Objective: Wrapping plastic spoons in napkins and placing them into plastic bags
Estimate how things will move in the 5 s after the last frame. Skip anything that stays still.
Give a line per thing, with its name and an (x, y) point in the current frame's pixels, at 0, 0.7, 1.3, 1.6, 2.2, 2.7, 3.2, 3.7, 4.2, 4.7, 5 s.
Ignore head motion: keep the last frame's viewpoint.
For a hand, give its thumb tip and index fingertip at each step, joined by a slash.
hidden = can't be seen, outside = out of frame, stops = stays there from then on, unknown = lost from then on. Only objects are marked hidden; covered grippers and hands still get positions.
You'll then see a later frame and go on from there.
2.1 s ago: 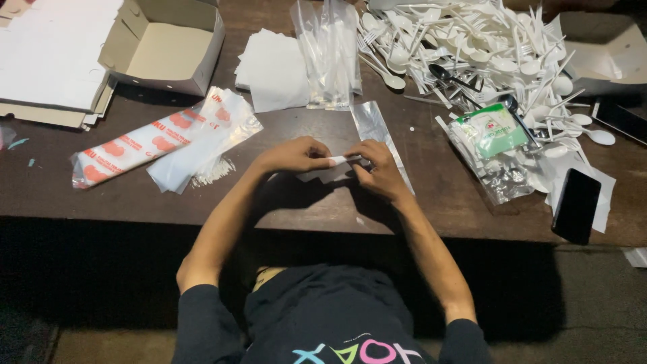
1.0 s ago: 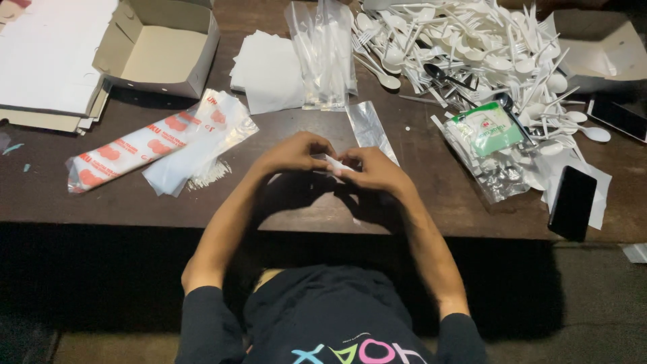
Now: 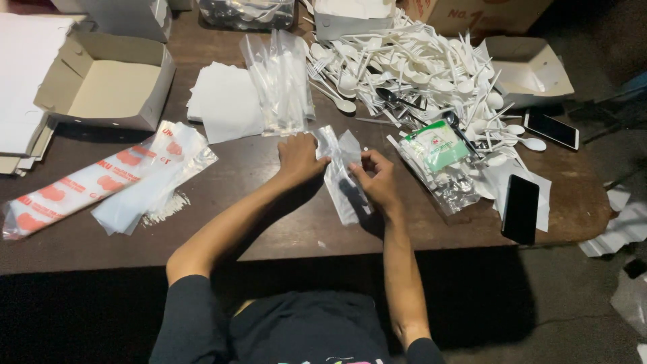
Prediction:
napkin-wrapped cutlery bundle: (353, 160) (364, 153) (362, 129) (362, 118) (373, 120) (360, 130) (336, 140) (321, 160) (296, 202) (303, 203) (306, 190)
clear narrow plastic bag: (339, 175) (322, 184) (300, 191) (294, 191) (298, 183) (301, 182) (303, 186) (300, 189) (283, 206) (288, 206) (295, 196)
left hand: (329, 161)/(313, 148) (333, 184)/(320, 169) (315, 179)/(314, 146) (312, 168)/(307, 160) (312, 163)/(315, 159) (312, 161)/(316, 156) (317, 162)/(315, 144) (320, 168)/(322, 156) (313, 159)/(316, 153) (320, 182)/(314, 182) (321, 170)/(322, 167)
right hand: (347, 164)/(351, 159) (361, 157)/(365, 150) (359, 134)/(366, 130) (357, 122)/(366, 122) (371, 119)/(383, 123) (358, 124)/(369, 125) (335, 132)/(345, 133) (323, 149)/(331, 141) (327, 137)/(331, 132) (338, 178)/(337, 174) (341, 163)/(336, 158)

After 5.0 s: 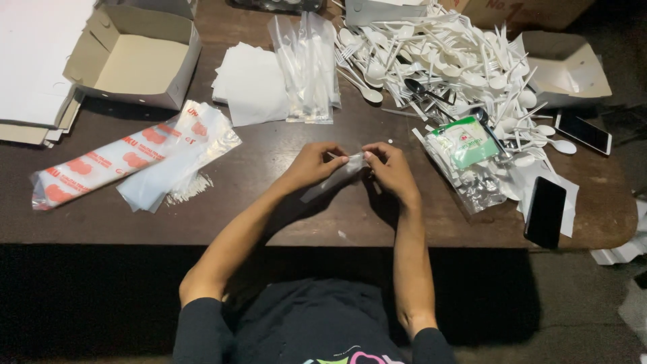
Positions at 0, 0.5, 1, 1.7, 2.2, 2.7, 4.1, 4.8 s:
napkin-wrapped cutlery bundle: (334, 178) (330, 171) (331, 163) (330, 156) (318, 179) (321, 188) (330, 176) (330, 176)
clear narrow plastic bag: (321, 184) (324, 177) (330, 163) (333, 151) (315, 159) (319, 173) (333, 165) (333, 165)
left hand: (347, 159)/(347, 156) (344, 144)/(346, 139) (334, 134)/(330, 115) (344, 154)/(344, 136) (325, 151)/(318, 141) (307, 166)/(305, 153) (458, 202)/(478, 171) (457, 194)/(468, 171)
right hand: (367, 153)/(362, 148) (362, 147)/(356, 143) (364, 120)/(363, 123) (369, 97)/(367, 98) (328, 132)/(330, 140) (329, 151)/(335, 153) (486, 181)/(488, 171) (491, 178)/(490, 175)

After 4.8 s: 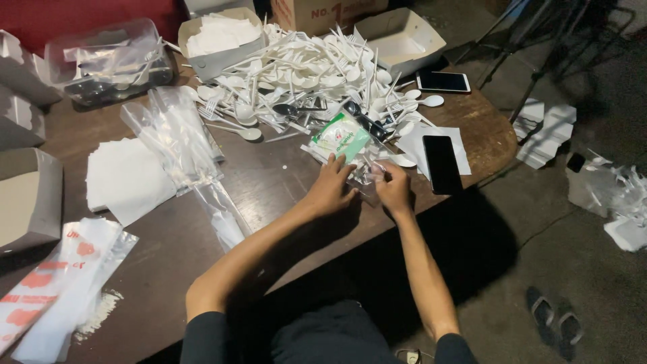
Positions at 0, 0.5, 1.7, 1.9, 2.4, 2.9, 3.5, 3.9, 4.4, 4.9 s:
napkin-wrapped cutlery bundle: (228, 233) (228, 233) (206, 249) (209, 250) (205, 257) (203, 255) (197, 257) (195, 253) (193, 255) (199, 248)
clear narrow plastic bag: (224, 222) (224, 222) (206, 237) (210, 237) (209, 243) (205, 242) (198, 244) (194, 240) (193, 241) (190, 232)
small white paper-wrapped toothpick: (377, 172) (394, 176) (222, 173) (230, 162) (223, 206) (219, 227) (212, 233) (209, 230) (208, 240) hidden
left hand: (356, 191)/(355, 166) (329, 186)/(324, 165) (212, 230)/(189, 211) (218, 236)/(201, 213) (209, 229)/(204, 215) (203, 221)/(204, 215) (196, 219)/(198, 213) (191, 219)/(193, 213) (192, 219)/(192, 213) (185, 216)/(176, 202)
right hand: (373, 165)/(372, 163) (410, 167)/(407, 169) (235, 157)/(234, 151) (245, 145)/(242, 142) (224, 174)/(219, 168) (216, 187)/(213, 185) (203, 202)/(213, 207) (199, 192)/(205, 195) (197, 198)/(199, 194) (198, 195)/(189, 184)

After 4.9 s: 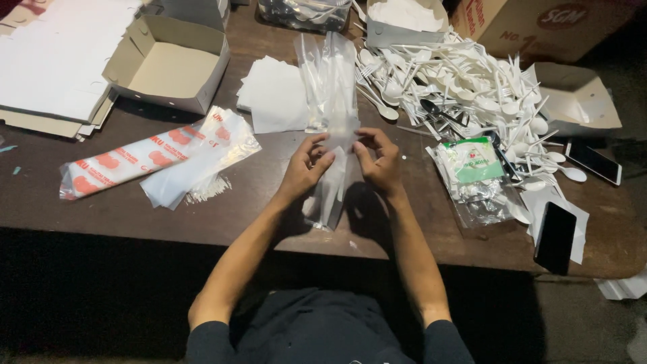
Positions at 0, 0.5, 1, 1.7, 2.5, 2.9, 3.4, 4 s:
napkin-wrapped cutlery bundle: (332, 186) (335, 187) (335, 171) (327, 110) (329, 76) hidden hidden hidden
clear narrow plastic bag: (335, 169) (337, 170) (333, 155) (325, 96) (328, 66) hidden hidden hidden
clear packet with green label: (474, 180) (474, 180) (474, 180) (474, 180) (474, 180) (474, 180) (482, 172) (486, 164)
left hand: (333, 154)/(328, 137) (336, 148)/(326, 142) (326, 127)/(325, 128) (316, 83)/(308, 77) (330, 119)/(327, 94) (385, 134)/(385, 130) (416, 146)/(424, 128) (423, 146)/(423, 140)
right hand: (357, 142)/(357, 129) (350, 151)/(363, 122) (333, 162)/(358, 138) (327, 143)/(330, 130) (336, 92)/(347, 78) (408, 113)/(416, 110) (455, 162)/(461, 157) (427, 134)/(432, 129)

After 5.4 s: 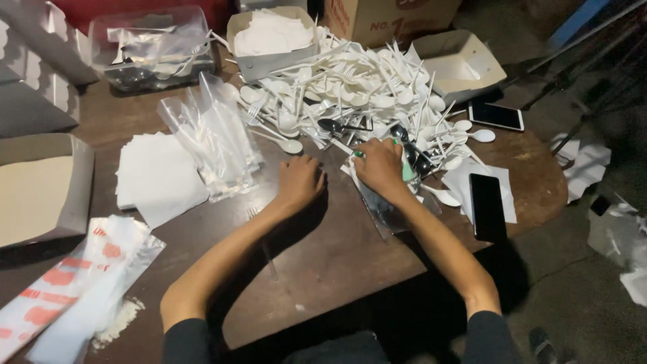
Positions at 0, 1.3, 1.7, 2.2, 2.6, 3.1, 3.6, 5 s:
clear plastic fork: (263, 241) (263, 241) (263, 241) (252, 257) (255, 250) stops
clear plastic spoon: hidden (312, 154) (270, 201) (252, 245) (253, 244) (252, 245) (252, 245) (258, 247)
white square paper napkin: (165, 182) (165, 182) (165, 182) (165, 182) (165, 182) (165, 182) (160, 183) (304, 238)
left hand: (324, 176)/(318, 168) (288, 161)/(283, 168) (268, 245)/(263, 250) (256, 296)/(240, 287) (258, 293)/(243, 288) (156, 240)/(146, 234) (145, 216)/(125, 204) (267, 236)/(259, 229)
right hand: (356, 160)/(354, 153) (327, 152)/(327, 141) (260, 206)/(265, 195) (242, 243)/(250, 233) (238, 248)/(246, 234) (195, 244)/(207, 236) (177, 228)/(189, 213) (309, 230)/(310, 210)

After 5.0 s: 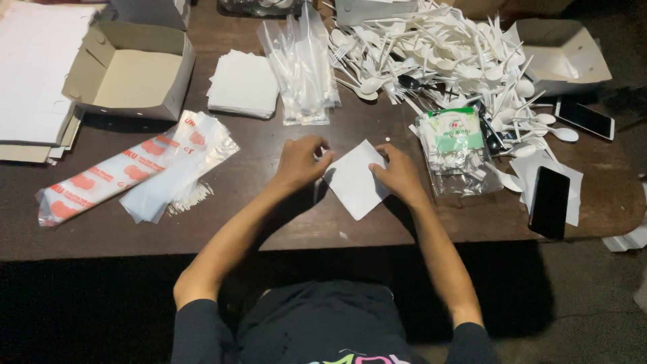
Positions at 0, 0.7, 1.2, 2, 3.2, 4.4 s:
clear plastic fork: (318, 172) (324, 170) (333, 165) hidden hidden hidden
clear plastic spoon: (319, 169) (325, 167) (334, 161) (363, 169) stops
white square paper napkin: (358, 179) (361, 179) (360, 180) (366, 184) (368, 183) (372, 181)
left hand: (335, 155)/(328, 149) (329, 159)/(321, 155) (341, 155)/(335, 149) (374, 165)/(363, 157) (359, 166)/(352, 160) (365, 183)/(367, 168)
right hand: (371, 166)/(375, 149) (374, 156)/(381, 146) (381, 154)/(387, 148) (380, 160)/(382, 150) (386, 160)/(389, 153) (383, 178)/(390, 161)

